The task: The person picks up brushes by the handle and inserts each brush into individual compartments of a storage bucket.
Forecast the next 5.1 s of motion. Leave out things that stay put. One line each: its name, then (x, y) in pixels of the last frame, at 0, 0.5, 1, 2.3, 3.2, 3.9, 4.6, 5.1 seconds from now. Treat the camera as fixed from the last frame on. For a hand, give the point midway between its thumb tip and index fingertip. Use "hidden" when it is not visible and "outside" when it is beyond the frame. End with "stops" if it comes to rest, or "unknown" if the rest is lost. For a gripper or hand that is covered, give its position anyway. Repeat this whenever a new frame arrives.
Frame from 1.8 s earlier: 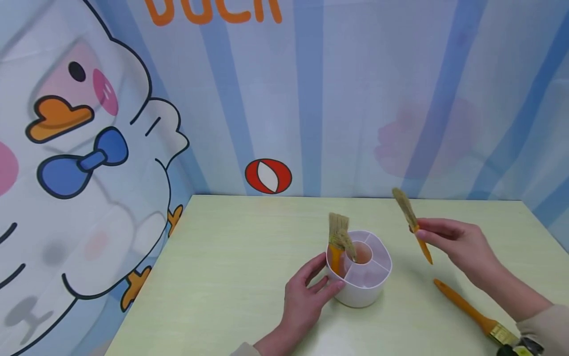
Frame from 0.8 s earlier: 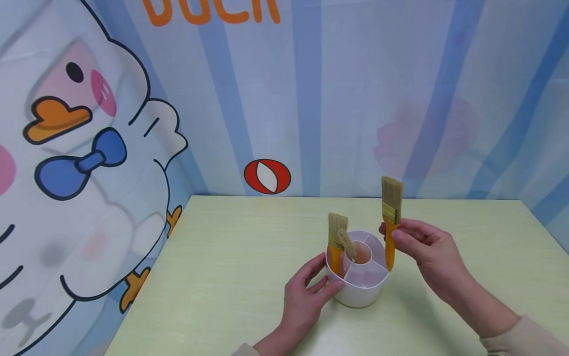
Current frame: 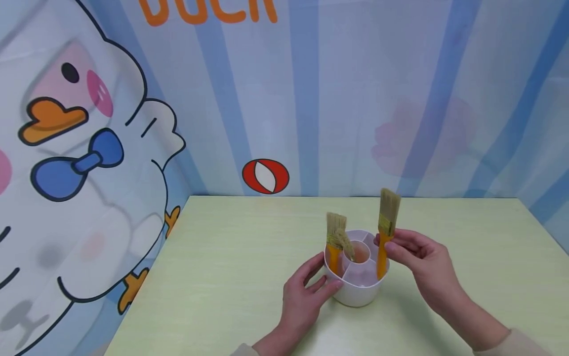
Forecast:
narrow orange-handled paintbrush: (385, 233) (385, 242) (381, 247) (327, 245) stops
left hand: (329, 258) (329, 258) (329, 257) (328, 258) (326, 270) (327, 260) (320, 259) (328, 263)
right hand: (375, 234) (375, 242) (374, 247) (388, 249) (408, 249) (417, 256) (427, 259) (438, 274)

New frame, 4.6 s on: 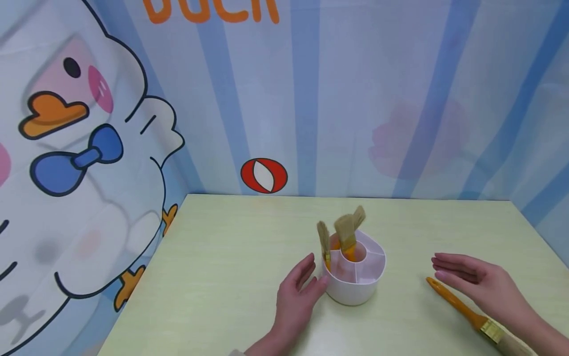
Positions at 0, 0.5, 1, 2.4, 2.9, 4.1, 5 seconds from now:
wide orange-handled paintbrush: (476, 319) (476, 319) (473, 318) (447, 297) (437, 293) stops
right hand: (422, 258) (433, 274) (436, 309) (422, 305) (420, 301) (419, 297) (415, 284)

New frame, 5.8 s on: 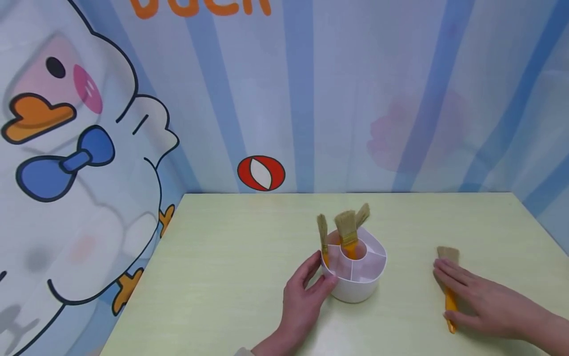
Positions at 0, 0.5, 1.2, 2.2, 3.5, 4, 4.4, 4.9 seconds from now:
wide orange-handled paintbrush: (449, 287) (453, 286) (448, 279) (438, 271) (423, 267) (420, 267) (421, 264) (426, 242)
right hand: (421, 284) (437, 276) (436, 274) (427, 270) (413, 264) (411, 262) (412, 260) (415, 238)

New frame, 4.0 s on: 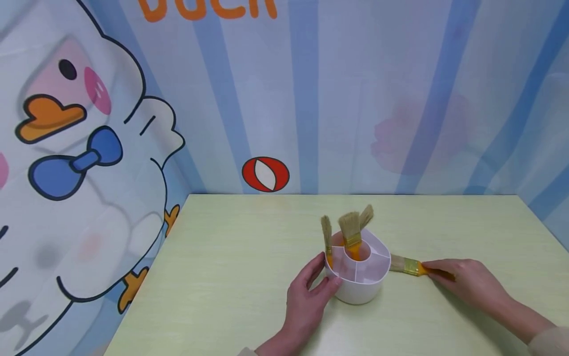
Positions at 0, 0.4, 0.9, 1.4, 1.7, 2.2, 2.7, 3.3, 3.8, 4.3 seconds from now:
wide orange-handled paintbrush: (424, 269) (425, 266) (430, 244) (417, 232) (408, 224) (396, 220) (390, 230) (387, 243) (382, 245) (376, 247)
right hand: (415, 264) (416, 262) (419, 240) (406, 228) (398, 220) (387, 217) (380, 229) (378, 243) (374, 245) (371, 248)

